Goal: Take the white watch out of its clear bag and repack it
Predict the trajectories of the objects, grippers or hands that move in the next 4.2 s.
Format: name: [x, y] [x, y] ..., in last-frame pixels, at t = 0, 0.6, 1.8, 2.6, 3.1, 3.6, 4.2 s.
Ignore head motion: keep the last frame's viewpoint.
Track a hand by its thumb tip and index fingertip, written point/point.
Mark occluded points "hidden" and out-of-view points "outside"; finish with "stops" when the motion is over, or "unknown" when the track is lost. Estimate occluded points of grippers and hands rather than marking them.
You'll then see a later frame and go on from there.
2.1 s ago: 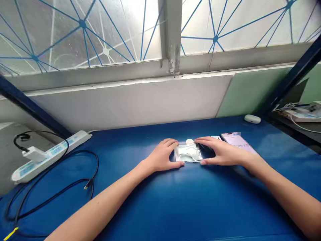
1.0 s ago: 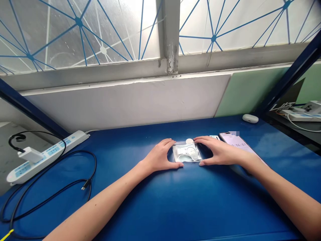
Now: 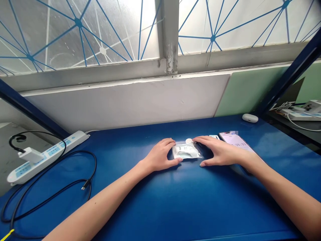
left hand: [182, 161]/[178, 145] [177, 157]/[174, 131] [181, 162]/[178, 144] stops
right hand: [203, 166]/[192, 140] [197, 145]/[194, 143] [200, 162]/[191, 139] unknown

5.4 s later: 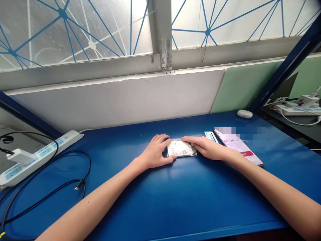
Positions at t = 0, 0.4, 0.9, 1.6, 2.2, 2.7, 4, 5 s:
right hand: [193, 145]/[181, 140] [192, 147]/[188, 149] [190, 149]/[185, 144] [186, 149]/[182, 142] [190, 148]/[186, 146] [189, 152]/[186, 145] [194, 149]/[190, 142] [201, 138]/[193, 135]

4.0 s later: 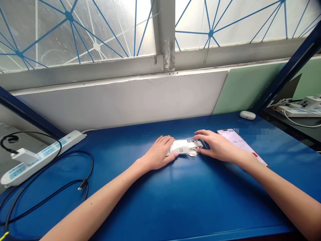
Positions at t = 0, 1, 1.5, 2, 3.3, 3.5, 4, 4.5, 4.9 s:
white wristwatch: [196, 144] [195, 138] [201, 133] [188, 141] [182, 133] [184, 135] [183, 136] [181, 136] [182, 140]
left hand: [178, 154]/[177, 142] [177, 155]/[177, 143] [178, 157]/[177, 141] [177, 158]/[174, 131] [189, 138]/[195, 145] [189, 139]/[195, 147] [188, 141]/[195, 149] [185, 140]/[192, 147] [183, 143]/[195, 154]
right hand: [197, 150]/[194, 142] [204, 138]/[196, 136] [212, 129]/[204, 126] [202, 138]/[192, 134] [181, 108]/[168, 118] [184, 113]/[171, 121] [185, 114]/[170, 122] [183, 116]/[168, 125] [182, 120]/[169, 128]

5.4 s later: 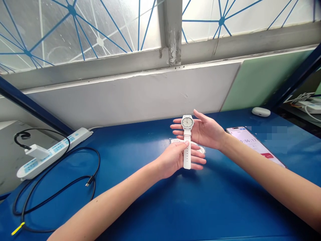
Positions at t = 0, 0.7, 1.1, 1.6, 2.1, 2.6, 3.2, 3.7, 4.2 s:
white wristwatch: [187, 136] [189, 136] [189, 135] [188, 135] [189, 136] [188, 136] [189, 136] [194, 122] [189, 130]
left hand: [191, 141]/[200, 149] [195, 142]/[199, 146] [199, 144]/[202, 146] [197, 145]/[203, 152] [196, 147]/[205, 152] [196, 146]/[204, 150] [195, 146]/[205, 150] [175, 128]/[195, 136] [195, 143]/[196, 138]
right hand: [192, 111]/[175, 121] [190, 117]/[176, 121] [187, 114]/[183, 120] [183, 126]/[177, 122] [186, 123]/[176, 125] [190, 115]/[176, 123] [192, 118]/[176, 121] [195, 110]/[195, 113] [187, 119]/[182, 122]

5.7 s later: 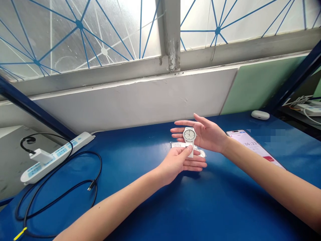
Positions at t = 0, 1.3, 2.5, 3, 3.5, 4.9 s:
clear plastic bag with white label: [188, 149] [188, 149] [188, 149] [188, 149] [199, 151] [195, 148]
white wristwatch: [189, 139] [190, 139] [180, 129] [193, 145] [196, 148] [203, 146]
left hand: [194, 144]/[201, 155] [196, 148]/[202, 155] [184, 138]/[185, 141] [186, 148]/[190, 144] [187, 150]/[193, 145] [190, 154]/[188, 140]
right hand: [192, 115]/[176, 124] [196, 112]/[178, 121] [203, 131]/[196, 120] [203, 152]/[193, 140] [202, 155]/[192, 147] [210, 150]/[199, 144]

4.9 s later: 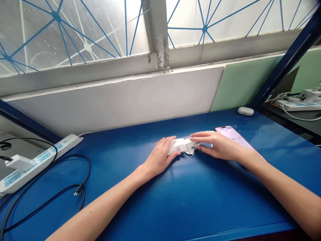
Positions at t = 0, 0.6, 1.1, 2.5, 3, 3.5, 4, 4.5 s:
right hand: [199, 147]/[189, 141] [195, 149]/[186, 145] [195, 148]/[188, 147] [192, 157]/[185, 149] [192, 149]/[187, 146] [190, 153]/[183, 147] stops

